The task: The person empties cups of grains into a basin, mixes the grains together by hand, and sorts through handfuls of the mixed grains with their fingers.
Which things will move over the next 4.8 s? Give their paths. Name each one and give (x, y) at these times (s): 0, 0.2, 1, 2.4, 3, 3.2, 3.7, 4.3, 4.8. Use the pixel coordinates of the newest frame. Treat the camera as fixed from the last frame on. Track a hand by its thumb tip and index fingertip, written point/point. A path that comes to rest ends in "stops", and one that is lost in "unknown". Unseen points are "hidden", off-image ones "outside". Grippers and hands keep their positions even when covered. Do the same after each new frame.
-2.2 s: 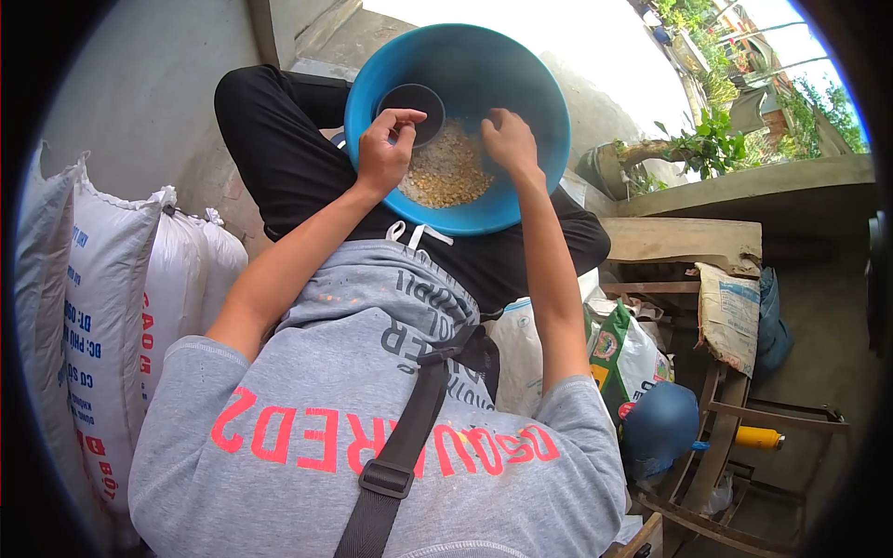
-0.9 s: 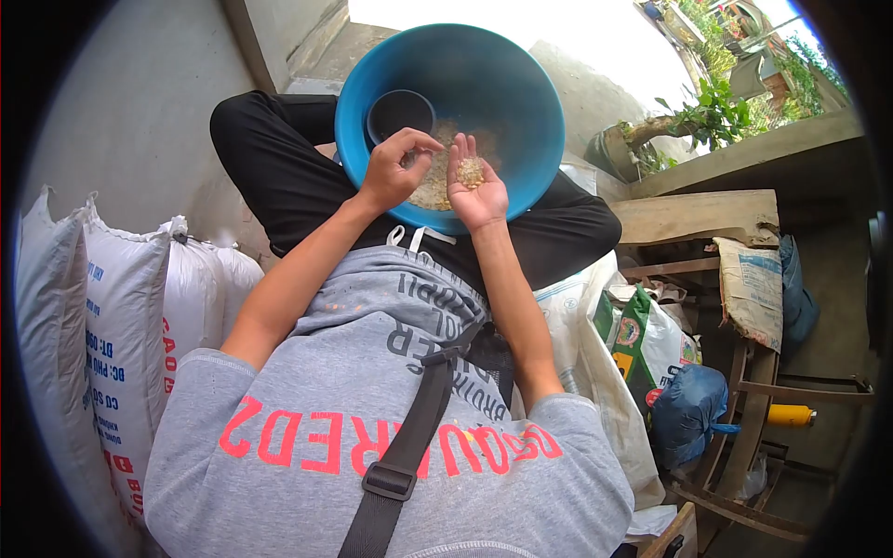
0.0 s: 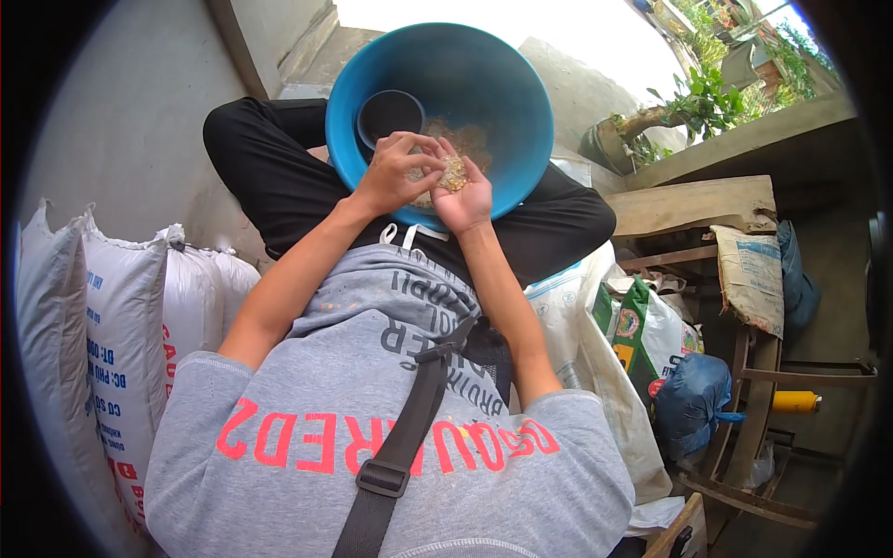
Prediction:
handful of mixed grains: (452, 173) (452, 172) (451, 174) (445, 183) (434, 183) stops
left hand: (435, 176)/(441, 168) (437, 177)/(442, 169) (433, 173)/(432, 163) (439, 179)/(441, 168) (432, 163)/(434, 155) stops
right hand: (465, 157)/(441, 139) (466, 157)/(442, 139) (467, 156)/(443, 138) (457, 154)/(428, 147) (448, 154)/(420, 151) (448, 155)/(423, 153) (447, 156)/(422, 151) (447, 157)/(431, 155) (446, 158)/(429, 157)

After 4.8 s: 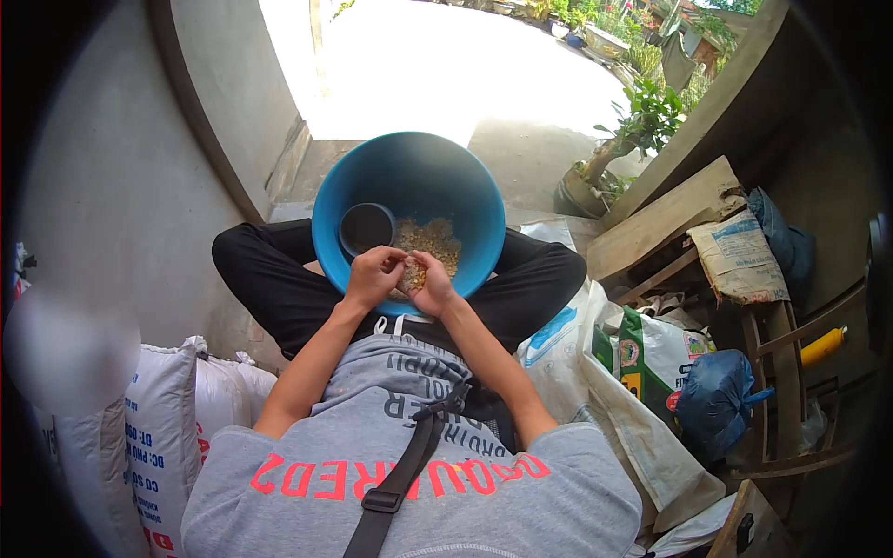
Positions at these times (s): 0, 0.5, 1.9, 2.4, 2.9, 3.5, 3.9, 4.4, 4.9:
left hand: (402, 264)/(404, 254) (402, 260)/(401, 250) (419, 286)/(422, 271) (417, 283)/(419, 274) (412, 268)/(415, 262) (404, 260)/(411, 253) (405, 260)/(409, 252) (415, 282)/(421, 270) (413, 275)/(416, 264)

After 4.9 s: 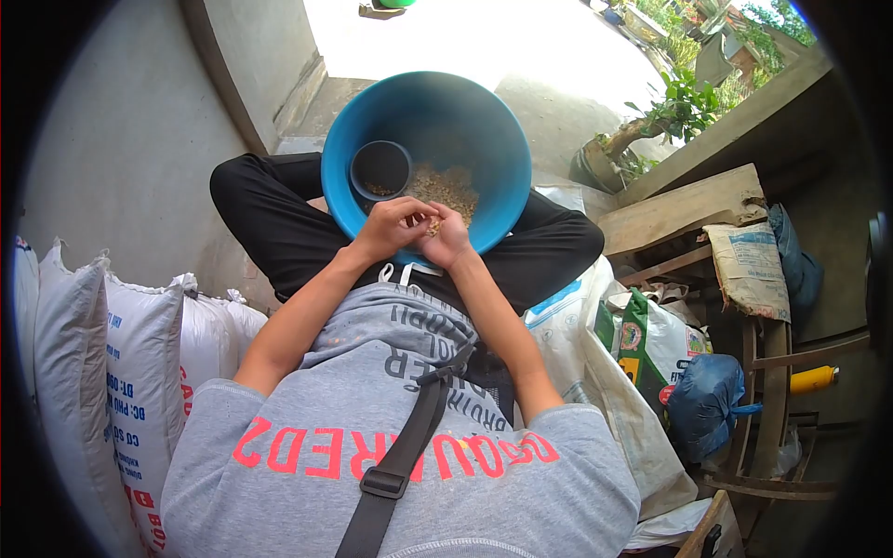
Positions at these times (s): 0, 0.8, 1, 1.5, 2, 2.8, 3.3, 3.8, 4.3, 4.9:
left hand: (428, 223)/(433, 211) (409, 197)/(418, 190) (421, 207)/(425, 200) (416, 181)/(416, 170) (420, 224)/(426, 207) (420, 223)/(423, 213) (421, 226)/(424, 215) (405, 191)/(404, 181) (415, 215)/(420, 204) (414, 213)/(413, 205)

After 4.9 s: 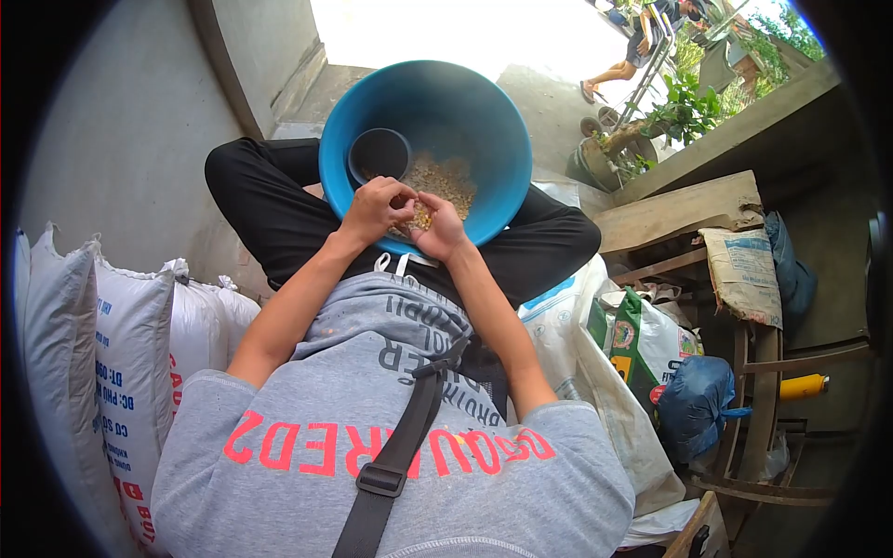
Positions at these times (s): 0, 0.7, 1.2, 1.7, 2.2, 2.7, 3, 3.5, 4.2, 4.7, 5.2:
left hand: (412, 203)/(412, 194) (417, 221)/(429, 208) (415, 216)/(424, 207) (414, 213)/(422, 200) (419, 220)/(425, 209) (422, 217)/(424, 209) (422, 214)/(423, 203) (418, 223)/(432, 208) (421, 227)/(429, 215) (409, 186)/(408, 176) (422, 233)/(437, 215)

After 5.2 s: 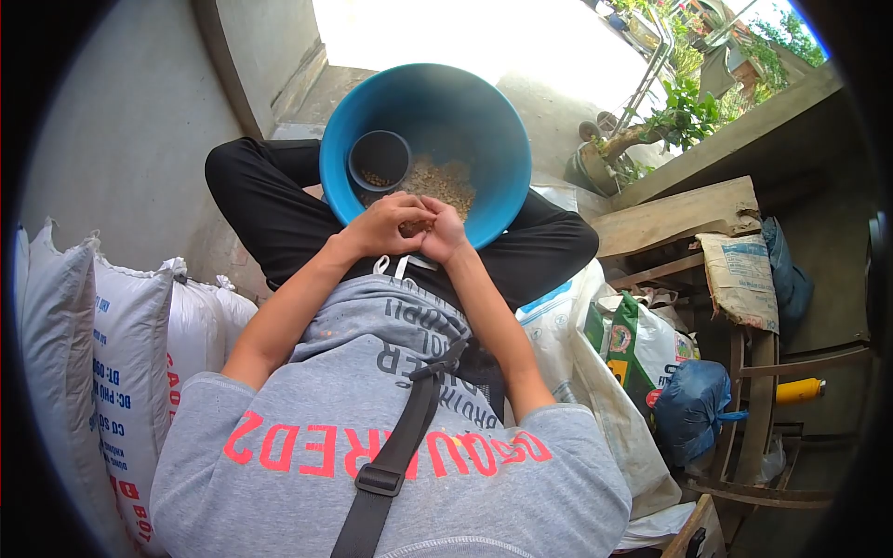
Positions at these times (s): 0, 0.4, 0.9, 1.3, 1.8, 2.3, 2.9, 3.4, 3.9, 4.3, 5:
handful of mixed grains: (416, 227) (415, 226) (415, 220) (431, 214) (424, 214) (422, 218) stops
left hand: (421, 235)/(436, 218) (423, 234)/(431, 222) (416, 202)/(415, 192) (413, 209)/(419, 201) (411, 197)/(412, 189) (417, 210)/(418, 199) (416, 212)/(415, 205) (421, 213)/(416, 203) (420, 211)/(415, 202) (420, 214)/(417, 204) (418, 203)/(413, 196)
right hand: (423, 196)/(401, 199) (422, 196)/(407, 199) (424, 197)/(399, 194) (443, 198)/(420, 183) (435, 197)/(409, 187) (426, 196)/(407, 194) (425, 196)/(409, 195) (424, 196)/(404, 196) stops

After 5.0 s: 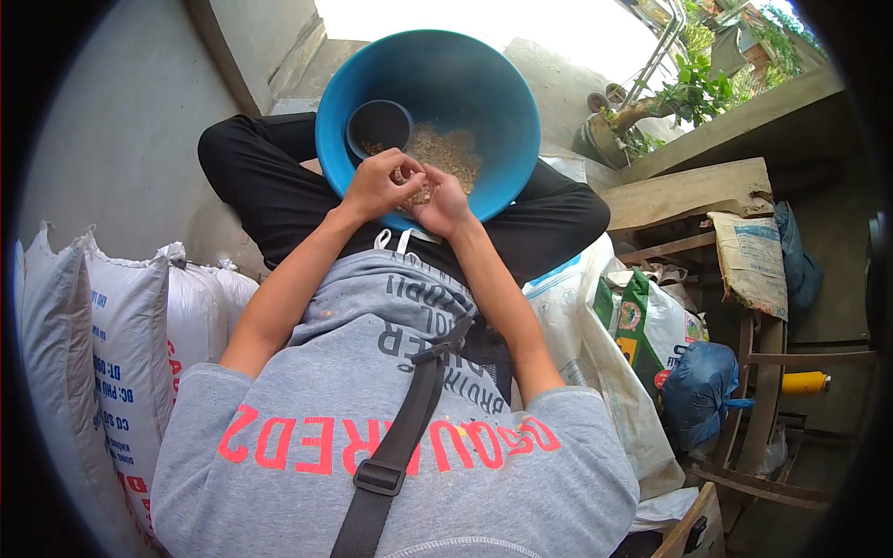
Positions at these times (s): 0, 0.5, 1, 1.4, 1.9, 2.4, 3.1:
handful of mixed grains: (420, 193) (435, 186) (432, 187) (426, 192) (433, 187) (427, 188) (446, 182)
left hand: (420, 173)/(415, 166) (428, 198)/(435, 184) (429, 196)/(431, 183) (422, 184)/(427, 176) (422, 193)/(427, 185) (419, 177)/(420, 168) (425, 184)/(434, 171)
right hand: (428, 165)/(402, 165) (445, 163)/(415, 155) (440, 163)/(410, 158) (434, 167)/(412, 162) (437, 165)/(410, 159) (434, 165)/(405, 161) (459, 165)/(447, 144)

